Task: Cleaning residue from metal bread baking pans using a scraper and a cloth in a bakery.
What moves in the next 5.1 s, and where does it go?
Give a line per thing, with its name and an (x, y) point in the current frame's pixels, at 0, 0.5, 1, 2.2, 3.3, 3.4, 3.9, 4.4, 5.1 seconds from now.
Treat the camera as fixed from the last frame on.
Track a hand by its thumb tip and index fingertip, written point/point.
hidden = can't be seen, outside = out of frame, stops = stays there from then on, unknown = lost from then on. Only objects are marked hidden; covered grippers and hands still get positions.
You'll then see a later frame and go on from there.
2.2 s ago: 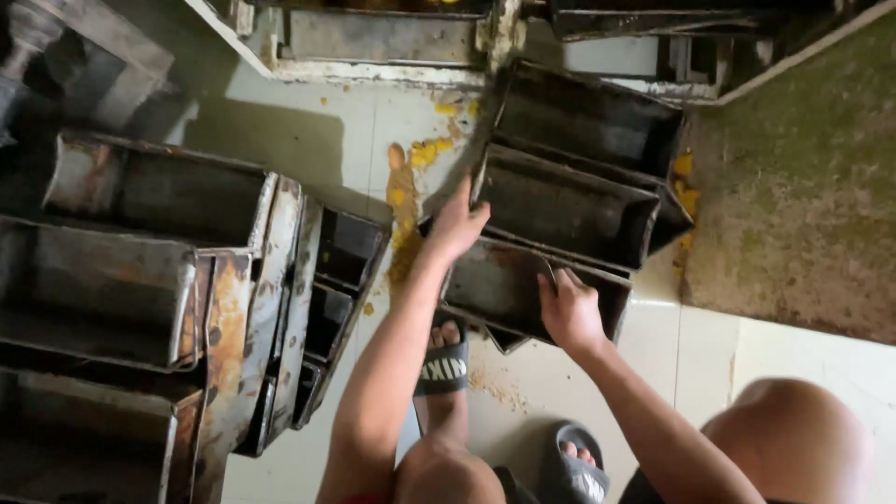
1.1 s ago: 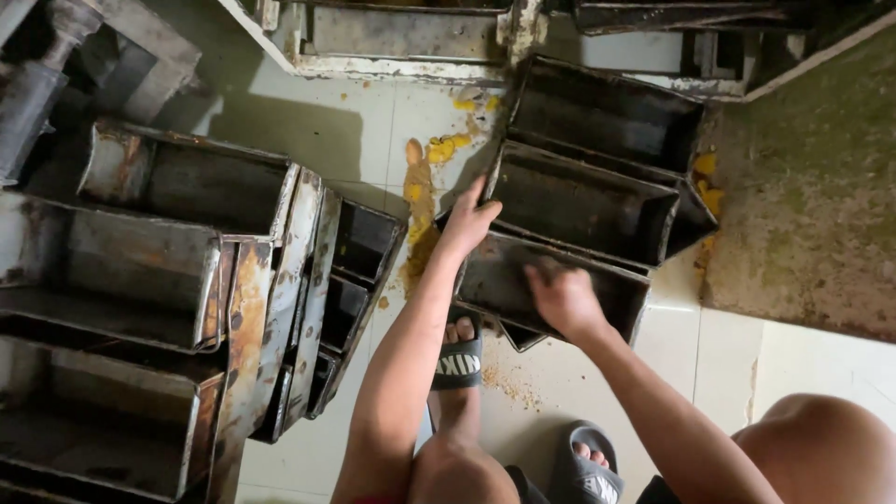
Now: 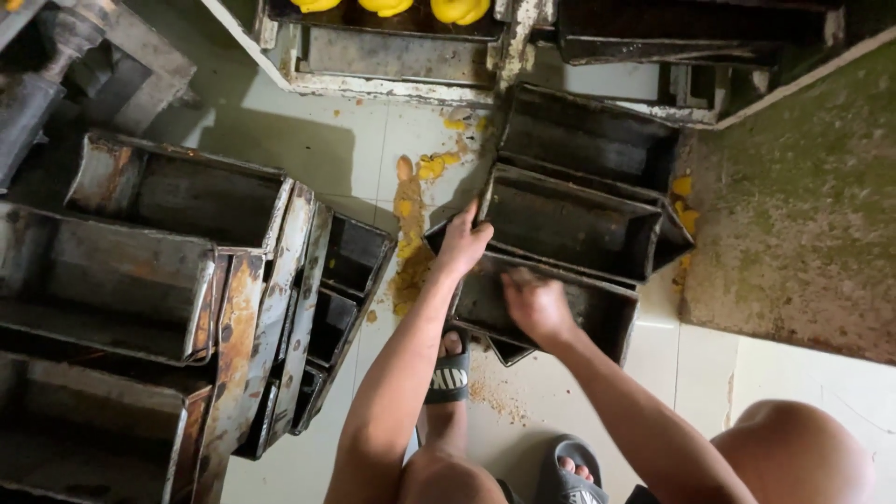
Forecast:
dark three-compartment loaf pan: (571, 224) (567, 228) (569, 234) (504, 200) (488, 209) (494, 211) stops
flat metal scraper: (512, 277) (491, 269) (575, 330) (570, 251) (562, 172) (558, 173) (579, 153) (571, 142) (585, 140)
left hand: (488, 225)/(477, 200) (484, 225)/(476, 200) (504, 258)/(515, 247) (547, 196)/(540, 178) (538, 206)/(532, 186) stops
right hand: (496, 280)/(507, 293) (488, 276)/(505, 282) (593, 343)/(598, 332) (557, 257)/(554, 246) (568, 202)/(561, 178) (547, 187)/(550, 180) (565, 161)/(579, 154) (582, 147)/(580, 149) (586, 148)/(588, 149)

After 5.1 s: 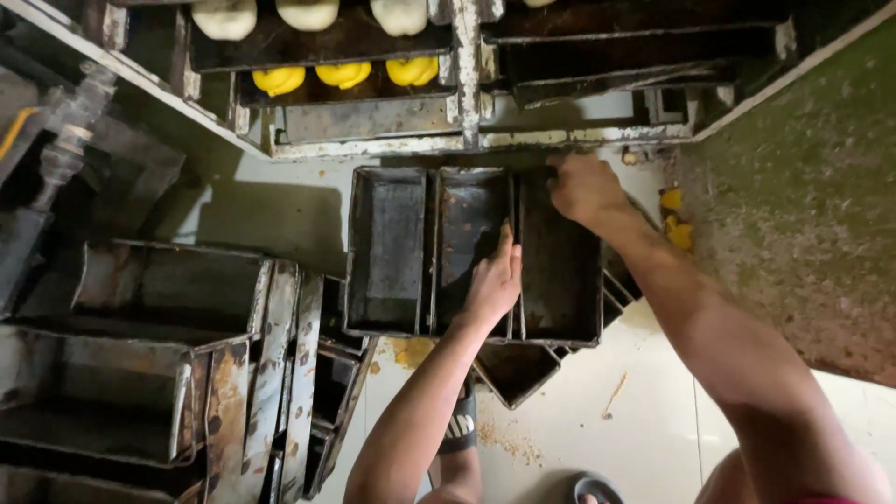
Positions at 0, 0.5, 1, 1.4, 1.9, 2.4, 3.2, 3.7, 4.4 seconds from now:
flat metal scraper: (552, 174) (567, 204) (563, 227) (573, 276) (573, 222) (564, 226) (547, 220) (548, 234) (540, 210)
right hand: (553, 183)/(557, 181) (564, 213)/(566, 198) (560, 235)/(561, 225) (560, 268)/(565, 270) (576, 249)/(567, 221) (568, 252)/(582, 213) (551, 228)/(560, 208) (541, 231)/(546, 216) (540, 218)/(550, 202)

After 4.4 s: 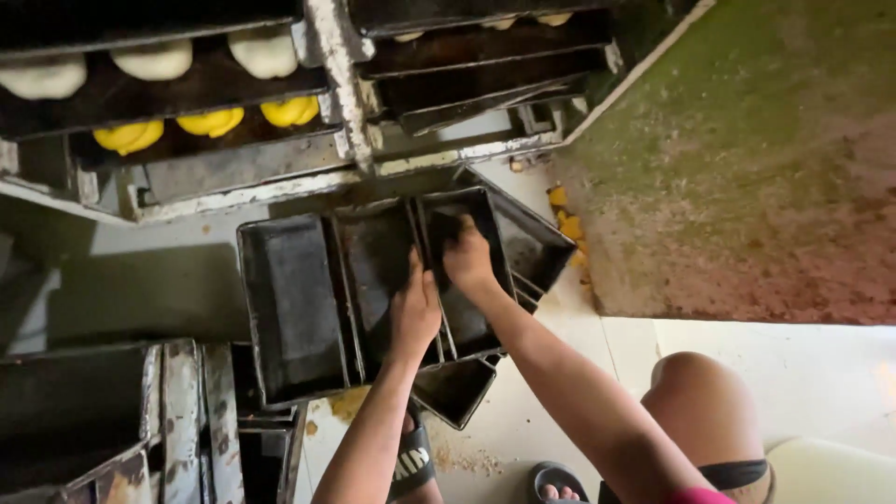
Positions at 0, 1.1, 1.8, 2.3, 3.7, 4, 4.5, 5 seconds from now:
dark three-compartment loaf pan: (385, 290) (385, 284) (382, 287) (385, 292) (534, 207) (550, 201) (487, 255) (477, 265)
flat metal scraper: (448, 228) (446, 242) (466, 227) (474, 254) (446, 219) (468, 202) (343, 249) (311, 271)
left hand: (430, 267)/(418, 243) (428, 271)/(416, 246) (428, 267)/(415, 241) (418, 247)/(415, 229) (394, 204)/(349, 105) (415, 133)/(380, 43) (278, 186)/(280, 137) (250, 204)/(266, 147)
right hand: (449, 236)/(456, 219) (443, 247)/(447, 243) (441, 234)/(448, 217) (469, 258)/(476, 239) (486, 246)/(451, 193) (496, 230)/(464, 178) (386, 273)/(333, 237) (342, 286)/(300, 261)

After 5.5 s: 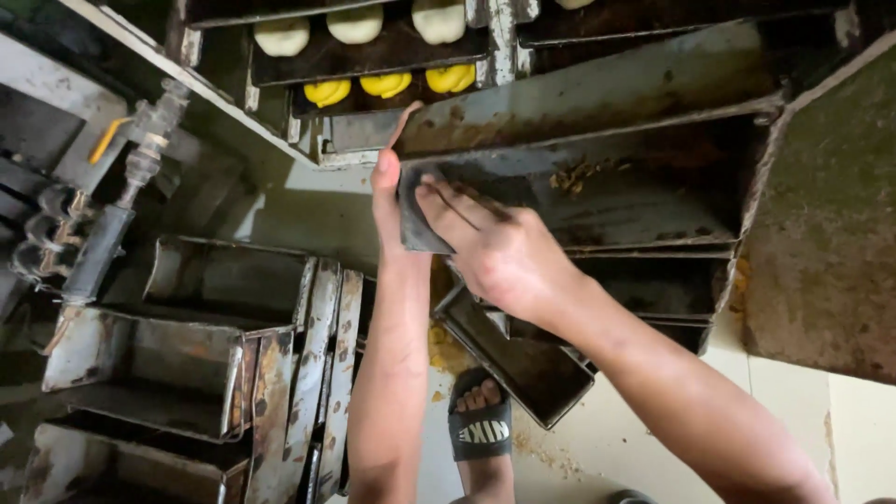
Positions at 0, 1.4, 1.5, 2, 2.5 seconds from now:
dark three-compartment loaf pan: (595, 245) (604, 235) (597, 223) (570, 221) (576, 239)
flat metal scraper: (427, 207) (431, 208) (430, 197) (567, 92) (537, 162)
left hand: (386, 151)/(411, 102) (416, 148)/(426, 105) (419, 139)/(419, 101) (409, 113)/(420, 103) (415, 142)/(415, 121)
right hand: (457, 235)/(426, 200) (450, 223)/(430, 185) (460, 214)/(433, 176) (582, 112)/(559, 81) (544, 189)/(521, 170)

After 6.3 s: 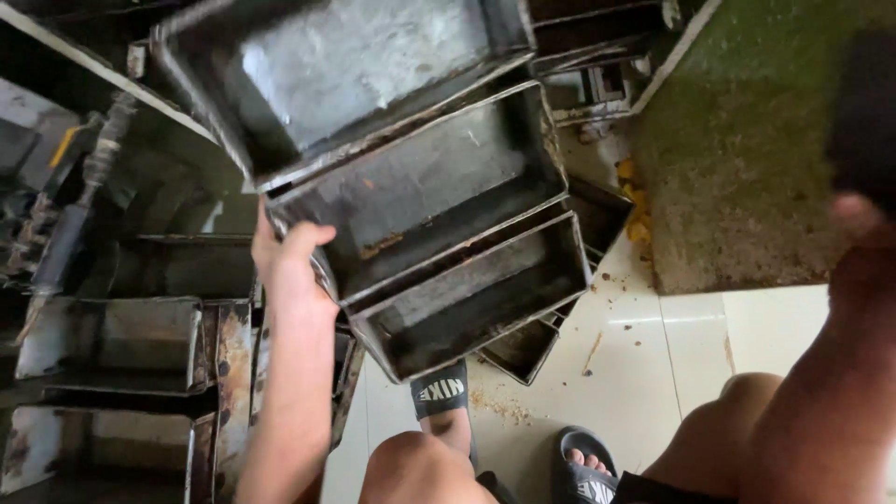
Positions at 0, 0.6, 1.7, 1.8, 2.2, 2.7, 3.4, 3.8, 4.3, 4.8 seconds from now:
dark three-compartment loaf pan: (420, 196) (450, 217) (451, 207) (457, 206) (472, 214) (481, 225) (489, 209) (479, 209) (468, 213) (466, 202)
flat metal scraper: (861, 119) (449, 238) (437, 231) (428, 234) hidden hidden hidden (439, 252) (474, 268) (456, 253)
left hand: (329, 233)/(281, 180) (384, 249)/(324, 226) (369, 227)/(325, 197) (373, 228)/(330, 197) (406, 240)/(355, 200) (406, 249)/(354, 202) (406, 236)/(357, 192) (385, 235)/(359, 204) (384, 228)/(339, 173) (387, 224)/(328, 170)
right hand: (858, 205)/(860, 261) (465, 254)/(442, 257) (461, 247)/(434, 246) (460, 252)/(422, 242) (450, 256)/(412, 255) (471, 238)/(435, 258) (455, 262)/(441, 261) (484, 273)/(433, 270) (513, 272)/(472, 260) (479, 294)/(447, 248)

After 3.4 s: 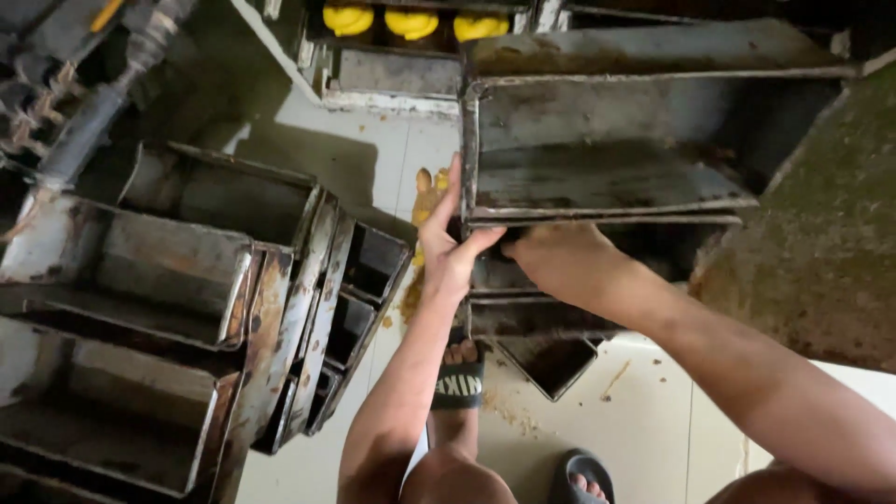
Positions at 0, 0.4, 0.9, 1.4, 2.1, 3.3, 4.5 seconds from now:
flat metal scraper: hidden (534, 249) (565, 275) (544, 253) (514, 291) (476, 278) (484, 257)
left hand: (501, 221)/(455, 157) (473, 214)/(451, 172) (491, 208)/(449, 131) (500, 206)/(443, 124) (502, 219)/(450, 135) (472, 207)/(461, 183) (482, 218)/(468, 181)
right hand: (533, 261)/(514, 255) (581, 285)/(522, 267) (609, 291)/(567, 266) (556, 303)/(540, 246) (518, 260)/(499, 256) (489, 263)/(463, 249) (504, 284)/(477, 257)

